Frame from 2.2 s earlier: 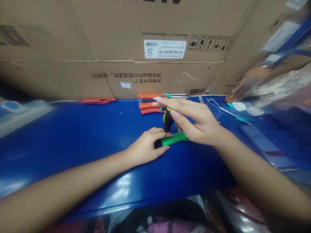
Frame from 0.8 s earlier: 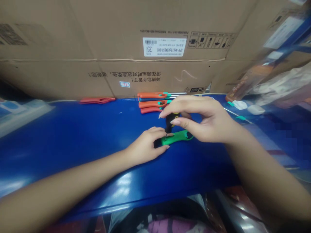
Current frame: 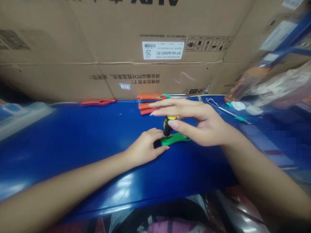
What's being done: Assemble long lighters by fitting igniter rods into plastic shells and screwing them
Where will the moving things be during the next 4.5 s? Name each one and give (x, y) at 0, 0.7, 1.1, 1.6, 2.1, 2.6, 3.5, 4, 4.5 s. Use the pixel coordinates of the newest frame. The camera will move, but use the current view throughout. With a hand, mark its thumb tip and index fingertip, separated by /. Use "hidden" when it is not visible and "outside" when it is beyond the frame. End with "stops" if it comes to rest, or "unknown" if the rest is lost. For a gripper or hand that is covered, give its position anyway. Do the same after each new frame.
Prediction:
green long lighter: (178, 138) (179, 137) (179, 137) (176, 139) (172, 142) (163, 100) (160, 92) stops
black and yellow screwdriver: (168, 126) (171, 126) (166, 125) (169, 122) (205, 86) (211, 113) (210, 114) stops
red plastic shell half: (98, 102) (98, 102) (98, 102) (98, 102) (98, 102) (98, 102) (98, 102) (95, 103) (117, 147)
red plastic shell half: (98, 104) (98, 104) (98, 104) (98, 104) (98, 104) (98, 104) (98, 104) (95, 105) (113, 154)
left hand: (169, 147)/(172, 140) (170, 147)/(173, 137) (170, 148)/(172, 140) (169, 147)/(171, 142) (150, 148)/(163, 140) (147, 108)/(152, 103) (135, 94)/(137, 91) (101, 111)/(103, 109) (130, 158)/(125, 145)
right hand: (170, 126)/(154, 118) (164, 123)/(167, 121) (168, 125)/(159, 121) (166, 128)/(158, 119) (192, 87)/(202, 87) (210, 117)/(210, 114) (198, 112)/(200, 104) (187, 111)/(186, 104) (169, 137)/(161, 132)

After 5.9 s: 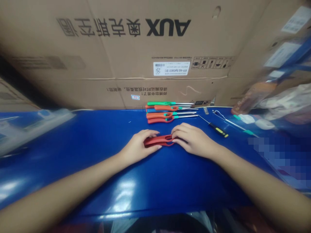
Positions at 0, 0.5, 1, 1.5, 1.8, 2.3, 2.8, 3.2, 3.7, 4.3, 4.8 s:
red plastic shell half: (159, 139) (165, 135) (167, 161) (166, 158) (165, 153) (165, 149) (165, 149) (167, 148) (166, 146) (153, 144) (160, 144)
red plastic shell half: (159, 143) (161, 143) (162, 142) (163, 140) (164, 140) (163, 137) (164, 137) (156, 134) stops
metal igniter rod with wires: (235, 124) (235, 124) (235, 124) (235, 124) (235, 124) (235, 124) (235, 124) (235, 124) (226, 109) (177, 131) (178, 141)
left hand: (160, 147)/(159, 135) (159, 145)/(158, 131) (152, 149)/(160, 136) (153, 165)/(164, 147) (151, 151)/(162, 144) (151, 145)/(163, 142) (156, 156)/(162, 145) (155, 152)/(160, 146) (154, 149)/(159, 143) (148, 148)/(153, 139) (154, 143)/(157, 139)
right hand: (174, 140)/(174, 140) (179, 131)/(180, 133) (179, 152)/(186, 152) (176, 148)/(172, 145) (177, 147)/(174, 147) (176, 144)/(175, 144) (174, 143)/(172, 141) (207, 115)/(207, 111) (223, 113)/(223, 112) (179, 133)/(178, 133) (179, 142)/(178, 142)

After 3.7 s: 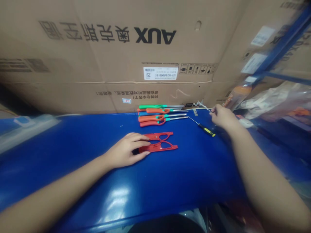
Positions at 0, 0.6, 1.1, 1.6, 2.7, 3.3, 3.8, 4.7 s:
red plastic shell half: (156, 148) (145, 148) (151, 149) (150, 148) (150, 149) stops
metal igniter rod with wires: (212, 111) (167, 133) (167, 142) (168, 145) (166, 146) (166, 147) (168, 148) (167, 151)
left hand: (147, 153)/(152, 146) (140, 152)/(145, 142) (146, 146)/(149, 143) (144, 147)/(149, 144) (144, 146)/(150, 146) (146, 147)/(151, 146) (148, 148)/(152, 147) (148, 149)/(153, 148)
right hand: (210, 114)/(210, 113) (170, 135)/(169, 135) (170, 144)/(170, 144) (170, 149)/(168, 149) (171, 148)/(165, 150) (165, 149)/(165, 150) (165, 150)/(162, 149) (161, 158)/(160, 157)

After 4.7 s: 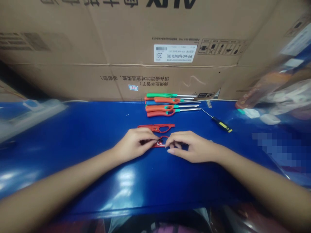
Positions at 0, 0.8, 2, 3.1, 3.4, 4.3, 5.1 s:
left hand: (156, 141)/(161, 141) (156, 143)/(161, 140) (158, 145)/(164, 141) (160, 152)/(163, 147) (158, 151)/(164, 144) (157, 151)/(167, 148) (157, 151)/(166, 149)
right hand: (170, 152)/(168, 151) (167, 147)/(161, 141) (168, 144)/(162, 145) (179, 152)/(176, 153) (180, 156)/(179, 157) (174, 144)/(172, 145) (173, 146)/(171, 147)

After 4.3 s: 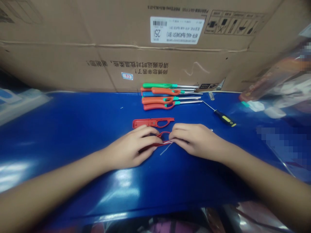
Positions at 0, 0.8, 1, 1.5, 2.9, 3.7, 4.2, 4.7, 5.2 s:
left hand: (155, 148)/(165, 145) (154, 148)/(164, 146) (155, 147)/(164, 145) (155, 147)/(165, 144) (155, 147)/(167, 144) (155, 147)/(168, 144) (155, 147)/(170, 144) stops
right hand: (173, 140)/(171, 142) (172, 142)/(169, 143) (173, 142)/(170, 142) (174, 140)/(172, 142) (174, 143)/(170, 144) (174, 139)/(169, 142) (175, 139)/(170, 143) (177, 140)/(176, 146) (177, 141)/(176, 146)

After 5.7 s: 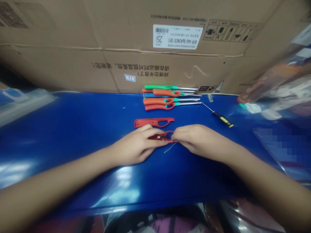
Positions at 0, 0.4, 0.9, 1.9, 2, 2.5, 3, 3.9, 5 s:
metal igniter rod with wires: (179, 140) (180, 139) (193, 134) (192, 134) (192, 134) (192, 135) (193, 135) (188, 136) (187, 136)
small clear gas cartridge: (210, 98) (210, 98) (210, 98) (214, 104) (211, 105) (211, 109) stops
small teal plastic trigger: (242, 106) (242, 106) hidden hidden hidden hidden (234, 96) (180, 125) (180, 123)
left hand: (155, 145)/(171, 143) (155, 144)/(169, 141) (154, 142)/(167, 139) (153, 141)/(164, 136) (152, 141)/(164, 136) (153, 141)/(164, 137) (152, 141)/(163, 137) (155, 142)/(163, 135) (155, 141)/(162, 133)
right hand: (177, 139)/(176, 146) (177, 138)/(175, 144) (218, 99)/(215, 96) (214, 108)/(210, 102) (213, 106)/(211, 101) (230, 109)/(227, 106) (222, 102)/(225, 99) (180, 123)/(180, 124) (182, 127)/(186, 126)

